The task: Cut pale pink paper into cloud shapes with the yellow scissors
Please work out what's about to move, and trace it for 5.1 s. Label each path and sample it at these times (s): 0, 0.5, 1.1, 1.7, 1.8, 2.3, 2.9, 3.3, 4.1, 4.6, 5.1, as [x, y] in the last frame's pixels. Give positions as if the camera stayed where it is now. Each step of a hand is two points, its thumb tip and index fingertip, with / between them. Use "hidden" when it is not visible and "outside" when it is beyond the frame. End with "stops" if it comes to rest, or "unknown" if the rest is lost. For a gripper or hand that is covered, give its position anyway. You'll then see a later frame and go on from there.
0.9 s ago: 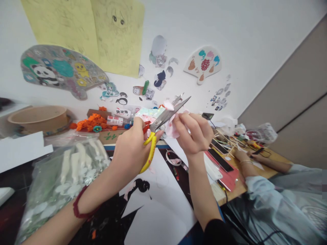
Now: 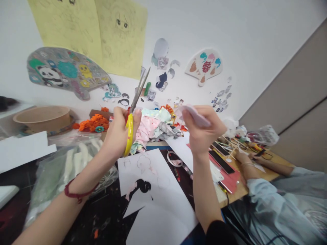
scissors with yellow and red handles: [149, 123] [139, 118] [136, 118] [126, 144] [128, 151] [128, 158] [126, 159] [128, 159] [125, 158] stops
pale pink paper cloud cutout: [195, 116] [174, 119] [168, 121] [150, 147] [149, 150] [148, 157] [148, 152] [148, 152] [145, 161] stops
right hand: [186, 112]/[187, 115] [168, 121]/[171, 126] [163, 121]/[170, 129] [147, 154]/[146, 150] [145, 157]/[145, 152] [139, 165]/[140, 165] [140, 162]/[141, 162] [143, 160]/[144, 157] [136, 169]/[138, 170] [133, 178]/[135, 174] [132, 179]/[136, 176]

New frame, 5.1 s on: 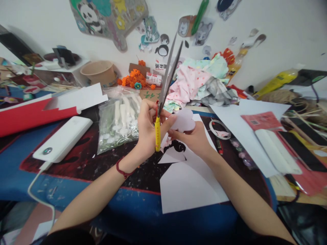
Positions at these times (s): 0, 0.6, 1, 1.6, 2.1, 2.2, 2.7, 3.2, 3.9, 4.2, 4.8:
scissors with yellow and red handles: [159, 112] [159, 112] [161, 114] [160, 113] [156, 112] [156, 111] [162, 114] [170, 120] [170, 121] stops
pale pink paper cloud cutout: [183, 120] [183, 120] [185, 120] [184, 121] [183, 120] [183, 120] [225, 101] [225, 103] [229, 104] [231, 105] [235, 108]
left hand: [182, 119]/[161, 111] [181, 118]/[161, 110] [184, 120]/[163, 112] [184, 119]/[163, 111] [180, 117]/[159, 111] [180, 116]/[160, 111] [169, 122]/[157, 112] [177, 129]/[161, 121] [178, 130]/[161, 123] [179, 130]/[162, 123] [176, 132]/[161, 125]
right hand: [168, 135]/[171, 133] [168, 132]/[172, 128] [174, 125]/[176, 128] [169, 132]/[175, 133] [169, 132]/[173, 134] [169, 132]/[172, 134] [200, 111]/[202, 111] [200, 113]/[202, 109] [202, 112]/[206, 109] [202, 112]/[207, 109] [205, 115]/[211, 114]

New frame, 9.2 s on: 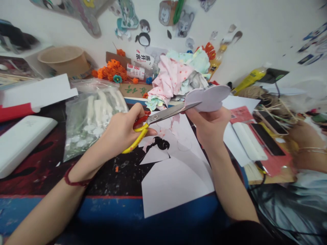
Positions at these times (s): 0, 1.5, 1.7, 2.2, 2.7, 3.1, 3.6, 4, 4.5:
pale pink paper cloud cutout: [207, 99] [199, 103] stops
left hand: [154, 130]/[138, 122] [156, 130]/[146, 121] stops
right hand: [186, 110]/[190, 108] [180, 113]/[181, 111] [180, 113]/[181, 112] [180, 114]/[181, 114] [179, 112]/[181, 115] [180, 113]/[182, 115] [181, 113]/[182, 116] [181, 114]/[182, 113] [180, 114]/[181, 116]

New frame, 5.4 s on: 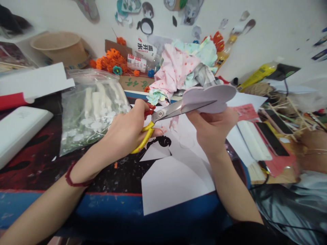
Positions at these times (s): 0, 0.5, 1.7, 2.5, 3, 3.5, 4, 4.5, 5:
scissors with yellow and red handles: [155, 117] hidden hidden hidden hidden outside hidden hidden hidden
pale pink paper cloud cutout: [209, 99] [204, 93] hidden hidden [225, 19] [222, 22] hidden hidden outside
right hand: [187, 107]/[187, 111] [184, 105]/[182, 107] unknown

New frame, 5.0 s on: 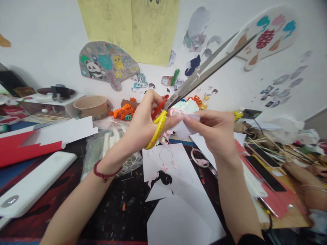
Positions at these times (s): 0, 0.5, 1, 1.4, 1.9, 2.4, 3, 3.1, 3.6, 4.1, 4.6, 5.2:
scissors with yellow and red handles: [169, 104] [181, 115] [183, 117] [182, 115] [182, 116] [183, 116] [184, 117] [184, 117] [185, 119] [185, 122] [185, 122] [185, 126]
pale pink paper cloud cutout: [187, 125] [214, 116] [214, 116] [210, 117] [209, 117] [210, 118] [211, 119] [212, 119] [217, 119] [223, 123] [225, 124] [224, 126]
left hand: [181, 118]/[161, 109] [186, 125]/[168, 109] [186, 127]/[169, 113] [187, 124]/[168, 115] [189, 126]/[170, 116] [190, 128]/[170, 117] [188, 126]/[170, 118] [187, 126]/[170, 118] [189, 126]/[170, 120] [184, 127]/[171, 123] [178, 134]/[168, 121] [183, 136]/[171, 125]
right hand: [186, 119]/[187, 121] [220, 104]/[221, 107] [214, 109]/[220, 105] [213, 109]/[215, 104] [215, 108]/[212, 112] [217, 109]/[217, 110] [219, 109]/[219, 110] [219, 109]/[221, 109] [222, 111]/[228, 107] [228, 116]/[232, 114] [230, 116]/[235, 116] [230, 121]/[239, 118]

